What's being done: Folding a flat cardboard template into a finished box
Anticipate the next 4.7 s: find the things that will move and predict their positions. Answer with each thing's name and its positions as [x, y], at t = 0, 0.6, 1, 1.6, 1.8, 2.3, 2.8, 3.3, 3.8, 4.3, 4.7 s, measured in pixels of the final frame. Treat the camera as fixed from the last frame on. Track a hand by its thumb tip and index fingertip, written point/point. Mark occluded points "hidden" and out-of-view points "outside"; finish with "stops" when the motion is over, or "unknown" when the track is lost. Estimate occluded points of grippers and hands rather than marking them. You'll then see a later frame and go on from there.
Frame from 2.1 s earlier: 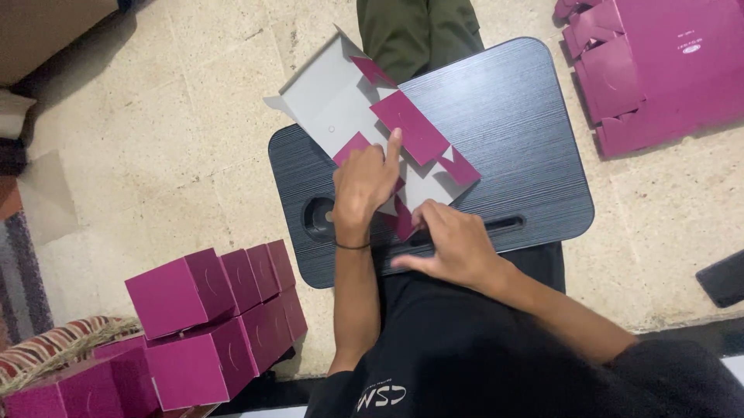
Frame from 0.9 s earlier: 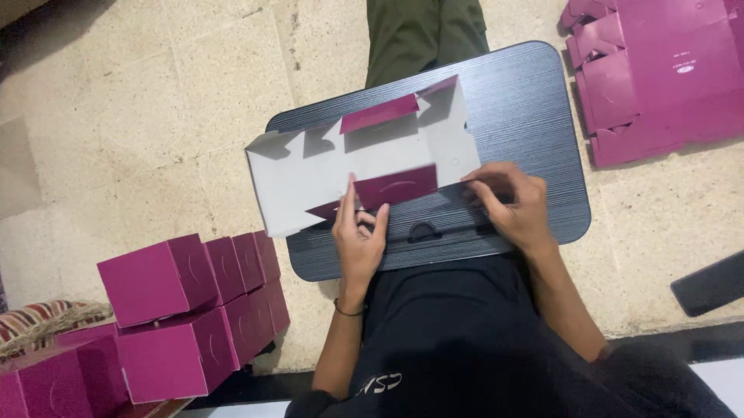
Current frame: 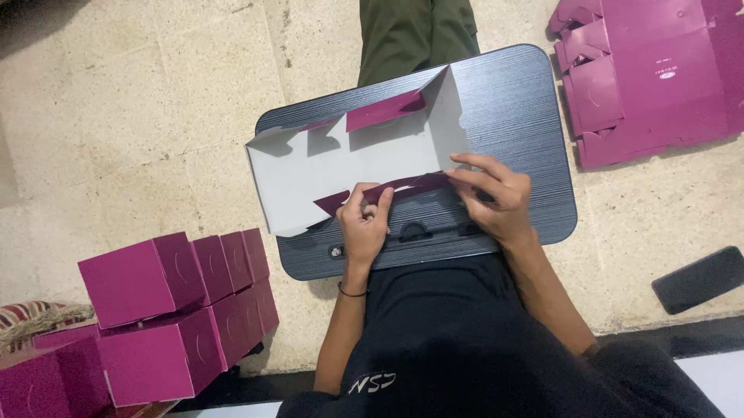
magenta cardboard box: [363, 153] [360, 152] [358, 150] [372, 143] [373, 141] [377, 142] [370, 140] [368, 139] [370, 134] [368, 144] [366, 145]
left hand: [387, 191]/[385, 192] [381, 192]/[380, 195] [387, 194]/[384, 195] [386, 205]/[359, 173] [361, 206]/[341, 190] [347, 200]/[321, 181] [385, 198]/[381, 189] [387, 195]/[387, 189] [383, 192]/[382, 180] [379, 191]/[376, 187] [391, 194]/[389, 195]
right hand: [451, 173]/[447, 177] [458, 172]/[463, 172] [450, 179]/[454, 183] [456, 176]/[467, 183] [459, 177]/[469, 185] [459, 174]/[473, 185] [448, 186]/[456, 194] [438, 192]/[438, 196] [435, 199]/[434, 202] stops

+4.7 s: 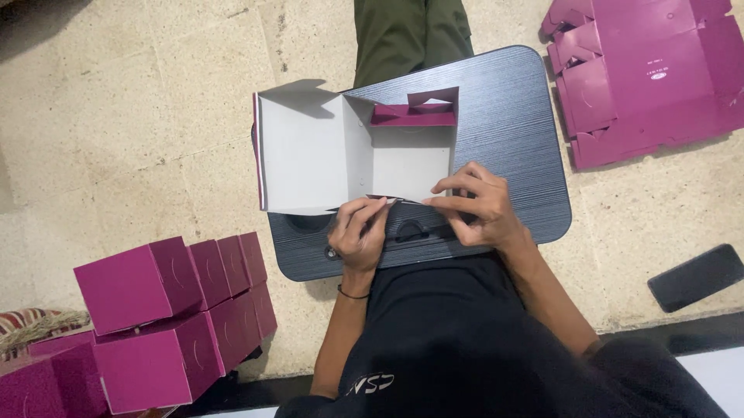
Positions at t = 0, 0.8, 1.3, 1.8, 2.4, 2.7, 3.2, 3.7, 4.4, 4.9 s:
magenta cardboard box: [363, 149] [384, 115] [396, 110] [425, 103] [435, 111] [436, 111] [428, 112] [433, 109] [437, 111] [441, 112]
left hand: [387, 196]/[386, 198] [420, 222]/[386, 196] [409, 205]/[382, 176] [414, 202]/[399, 180] [400, 194]/[393, 201] [404, 201]/[398, 207] [407, 209]/[409, 196] [397, 209]/[404, 201] [422, 214]/[408, 203] [407, 208]/[395, 216]
right hand: [436, 201]/[430, 207] [473, 169]/[468, 150] [492, 163]/[506, 142] [443, 181]/[443, 154] [447, 175]/[446, 168] [442, 174]/[440, 175] [436, 195]/[451, 192] [437, 192]/[448, 185] [442, 193]/[428, 199] [443, 186]/[435, 189]

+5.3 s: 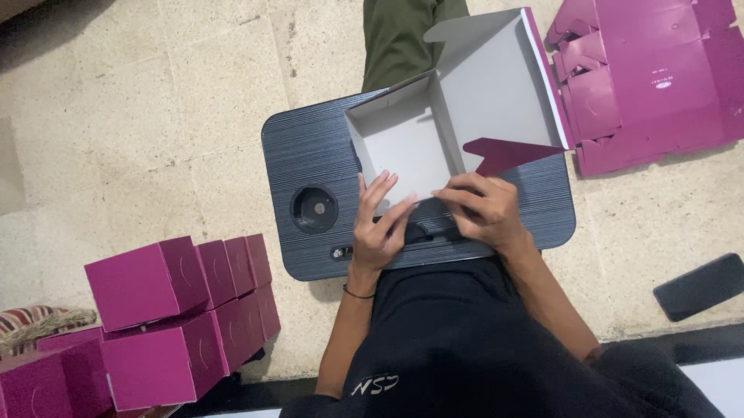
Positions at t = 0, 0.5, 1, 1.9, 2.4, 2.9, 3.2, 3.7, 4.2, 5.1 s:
magenta cardboard box: [451, 111] [428, 113] [407, 132] [400, 134] [398, 140] [401, 146] [402, 149] [405, 161] [414, 175] [408, 179]
left hand: [415, 204]/[417, 200] [420, 230]/[410, 196] [357, 190]/[356, 183] [345, 191]/[330, 159] [346, 192]/[332, 161] [346, 190]/[335, 163] [347, 189]/[331, 163] [348, 191]/[336, 160] [349, 184]/[343, 156] [372, 201]/[343, 159]
right hand: [446, 190]/[438, 198] [440, 197]/[447, 180] [470, 167]/[467, 155] [469, 161]/[474, 143] [468, 161]/[472, 145] [468, 162]/[474, 142] [468, 163]/[477, 138] [467, 162]/[476, 135] [469, 162]/[476, 137] [459, 174]/[478, 131]

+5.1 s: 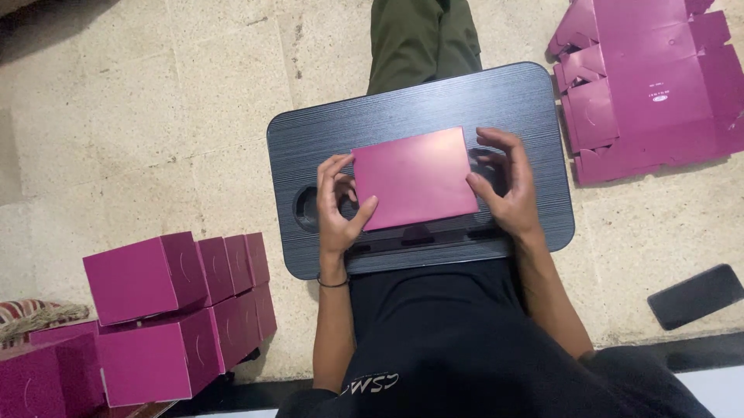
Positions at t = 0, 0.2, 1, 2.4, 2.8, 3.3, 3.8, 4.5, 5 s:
magenta cardboard box: [414, 179] [413, 178] [414, 168] [415, 204] [405, 206] [407, 203] [405, 205] [382, 208] [359, 199]
left hand: [377, 199]/[350, 157] [377, 198]/[347, 154] [375, 188]/[348, 147] [396, 244]/[385, 227] [395, 251]/[383, 225] [379, 226]/[383, 219] [381, 227]/[381, 214] [361, 253]/[322, 192] [295, 205]/[259, 171]
right hand: [464, 176]/[483, 134] [464, 176]/[483, 134] [464, 163]/[477, 137] [447, 226]/[445, 197] [436, 225]/[435, 206] [448, 232]/[500, 195] [431, 221]/[445, 197] [438, 220]/[460, 157] [430, 219]/[440, 165]

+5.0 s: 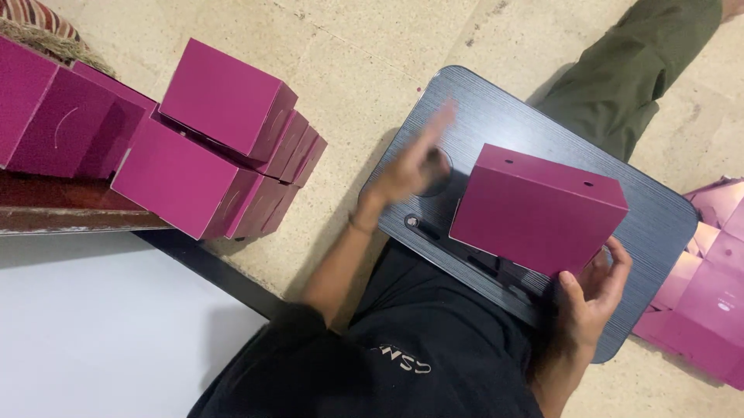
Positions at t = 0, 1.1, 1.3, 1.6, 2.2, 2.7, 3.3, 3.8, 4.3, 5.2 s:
magenta cardboard box: [537, 211] [607, 144] [514, 100] [239, 134] [185, 186] [185, 186] [173, 164] [169, 190] stops
left hand: [453, 164]/[450, 109] [458, 188]/[452, 145] [472, 193]/[465, 150] [471, 193]/[468, 154] [349, 207]/[338, 214] [312, 163]/[302, 158] [239, 170]/[204, 134] [360, 166]/[332, 114] [452, 186]/[446, 147] [462, 164]/[458, 126]
right hand: [565, 273]/[608, 237] [623, 223]/[605, 203] [526, 177]/[552, 164] [313, 243]/[358, 158] [447, 321]/[429, 282] [684, 332]/[672, 310] [688, 380]/[701, 358] [667, 401]/outside [650, 415]/outside [654, 391]/[663, 391]

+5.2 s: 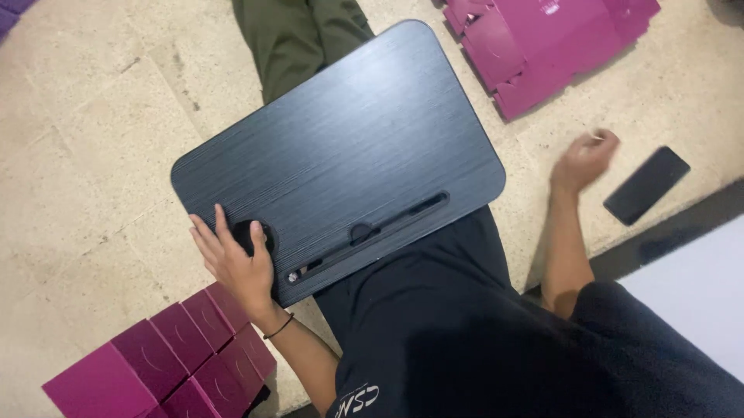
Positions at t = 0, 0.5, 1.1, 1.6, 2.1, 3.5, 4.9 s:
flat magenta and white box template: [546, 35] [544, 55] [545, 51] [506, 43] [349, 181] [241, 231] [284, 122]
left hand: [255, 223]/[218, 206] [252, 222]/[215, 204] [251, 222]/[214, 205] [251, 226]/[212, 209] [247, 245]/[227, 220] [344, 251]/[330, 214] [330, 229]/[348, 260]
right hand: [592, 138]/[596, 131] [547, 78]/[550, 102] [568, 82]/[556, 104] [547, 90]/[524, 102] [335, 339]/[311, 291] [383, 199]/[375, 175] [347, 219]/[350, 233]

